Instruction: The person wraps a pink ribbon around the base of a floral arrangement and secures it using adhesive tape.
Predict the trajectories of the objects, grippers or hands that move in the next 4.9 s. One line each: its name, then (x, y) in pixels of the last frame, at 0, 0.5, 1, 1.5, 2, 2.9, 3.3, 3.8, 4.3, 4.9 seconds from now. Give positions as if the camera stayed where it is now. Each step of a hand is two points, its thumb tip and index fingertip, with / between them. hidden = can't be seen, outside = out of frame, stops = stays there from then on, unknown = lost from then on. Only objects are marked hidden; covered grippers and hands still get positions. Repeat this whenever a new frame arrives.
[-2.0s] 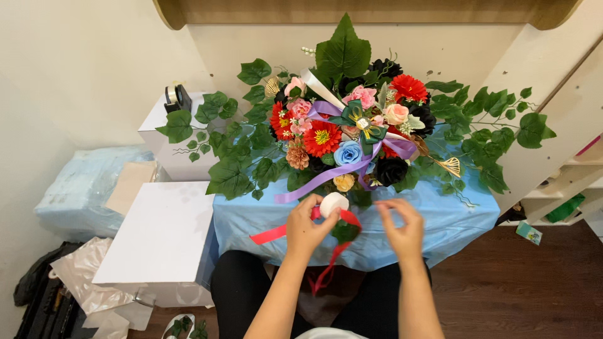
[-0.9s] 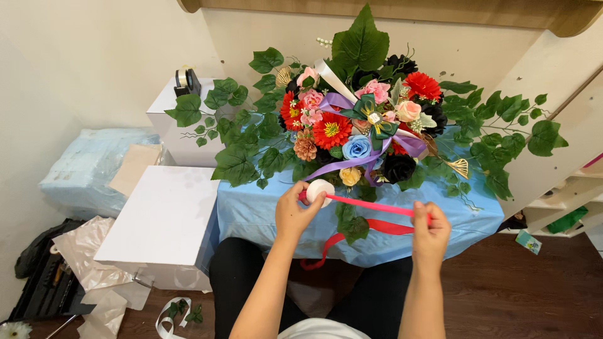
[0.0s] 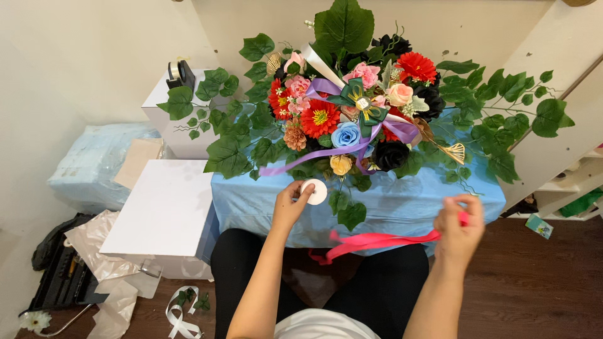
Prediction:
pink satin ribbon: (396, 240) (345, 239) (340, 239) (334, 237) (357, 203) (352, 201) (307, 181) outside (375, 83) (367, 79)
white ribbon spool: (314, 191) (317, 199) (317, 198) (334, 209) (346, 226) (288, 189) (211, 152) (160, 75) (281, 42) (265, 118)
left hand: (314, 186)/(310, 187) (316, 193)/(313, 194) (319, 195)/(313, 196) (334, 200)/(335, 203) (352, 225)/(346, 215) (275, 177)/(303, 171) (188, 153)/(214, 125) (152, 90)/(169, 60) (269, 33)/(283, 37) (253, 111)/(261, 118)
right hand: (449, 198)/(456, 201) (357, 210)/(334, 186) (335, 200)/(332, 197) (353, 182)/(344, 182) (364, 185)/(344, 192) (369, 199)/(362, 152) (323, 208)/(318, 191) outside (404, 66)/(406, 76) (437, 106)/(442, 79)

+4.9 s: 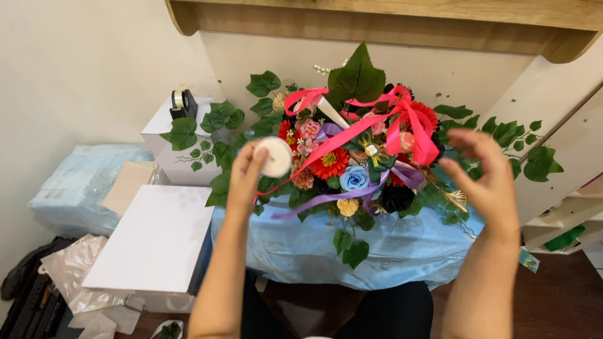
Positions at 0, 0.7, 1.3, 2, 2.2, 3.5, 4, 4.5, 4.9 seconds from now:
white ribbon spool: (273, 157) (333, 255) (332, 244) (314, 234) (315, 234) (324, 231) (313, 228) stops
left hand: (263, 151)/(269, 157) (332, 246)/(333, 244) (331, 236)/(332, 235) (314, 230)/(309, 235) (317, 229)/(310, 233) (326, 235)/(316, 227) (310, 228)/(305, 225) stops
right hand: (443, 159)/(448, 133) (358, 241)/(348, 229) (343, 240)/(345, 241) (330, 235)/(332, 235) (329, 234)/(330, 227) (333, 230)/(336, 229) (333, 246)/(332, 233) (341, 250)/(338, 241) (332, 237)/(332, 236)

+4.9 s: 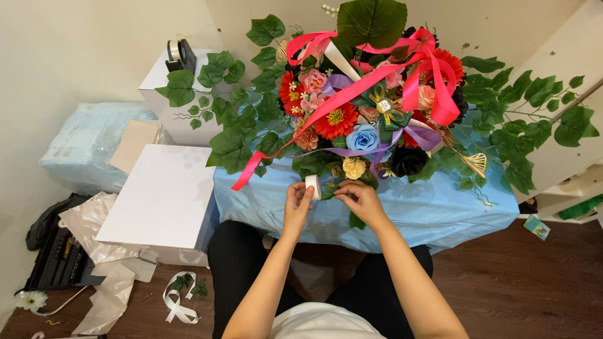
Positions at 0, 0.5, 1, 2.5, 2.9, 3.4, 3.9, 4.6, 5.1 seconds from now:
white ribbon spool: (313, 187) (312, 189) (319, 192) (320, 191) (325, 191) stops
left hand: (312, 187)/(306, 185) (310, 189)/(304, 185) (318, 192)/(313, 183) (323, 195)/(313, 183) (334, 199)/(319, 183) (334, 197)/(321, 184) (335, 199)/(322, 187) (322, 193)/(322, 188) (320, 195)/(324, 190)

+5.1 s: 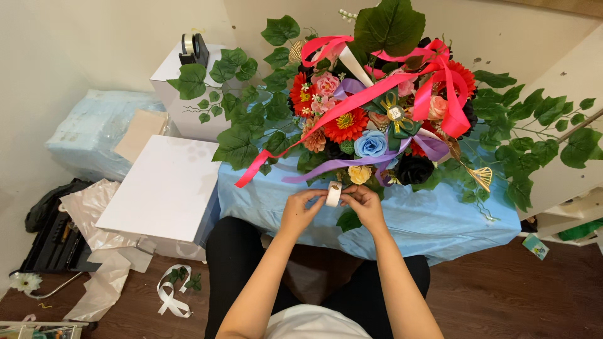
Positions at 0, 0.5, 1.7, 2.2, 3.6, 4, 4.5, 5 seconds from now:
white ribbon spool: (334, 194) (334, 195) (334, 200) (336, 201) (344, 198) (350, 196) (350, 198) (354, 193)
left hand: (325, 196)/(329, 192) (325, 195)/(326, 195) (327, 200)/(323, 202) (327, 199)/(324, 200) (334, 195)/(332, 199) (336, 194)/(335, 197) (347, 198)/(341, 197) (344, 196)/(339, 202)
right hand: (341, 196)/(341, 191) (340, 197)/(341, 191) (330, 209)/(326, 188) (332, 210)/(328, 186) (335, 208)/(336, 181) (340, 208)/(343, 181) (341, 208)/(341, 184) (350, 200)/(356, 183)

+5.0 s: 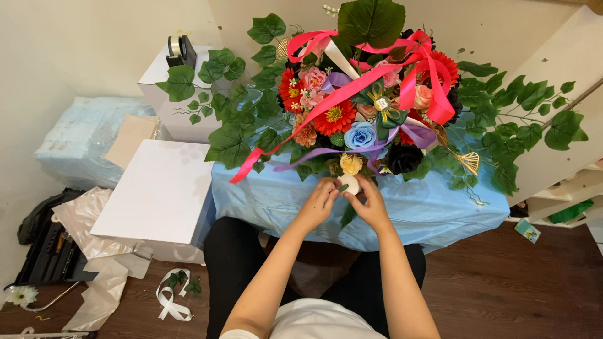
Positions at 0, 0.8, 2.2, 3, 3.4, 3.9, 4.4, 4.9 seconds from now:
pink satin ribbon: (381, 72) (381, 72) (381, 72) (381, 72) (381, 72) (391, 73) (403, 106) (384, 227)
left hand: (338, 188)/(335, 194) (344, 198)/(338, 191) (343, 201)/(339, 196) (330, 201)/(333, 198) (297, 187)/(299, 185) (287, 196)/(290, 195) (329, 163)/(307, 116) (353, 236)/(343, 232)
right hand: (345, 192)/(350, 175) (357, 196)/(356, 180) (345, 205)/(346, 201) (358, 200)/(359, 197) (438, 143)/(437, 136) (422, 87)/(429, 82) (398, 169)/(426, 105) (442, 261)/(432, 233)

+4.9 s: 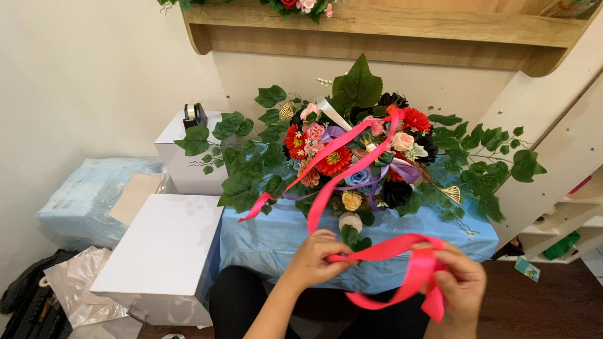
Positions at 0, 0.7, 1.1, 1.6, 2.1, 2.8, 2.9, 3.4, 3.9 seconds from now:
pink satin ribbon: (386, 249) (331, 254) (330, 283) (342, 270) (340, 236) (359, 259) (363, 253) (367, 252) (357, 273)
left hand: (359, 264)/(349, 262) (313, 253)/(300, 261) (354, 282)/(330, 288) (325, 259)/(304, 270) (304, 249)/(298, 238) (328, 247)/(319, 263) (317, 243)/(308, 258) (307, 242)/(301, 238) (343, 266)/(334, 276)
right hand: (440, 276)/(428, 253) (425, 250)/(421, 239) (335, 297)/(334, 245) (392, 276)/(386, 286) (414, 244)/(403, 247) (407, 262)/(409, 281) (428, 257)/(433, 283) (460, 268)/(455, 282) (389, 276)/(388, 284)

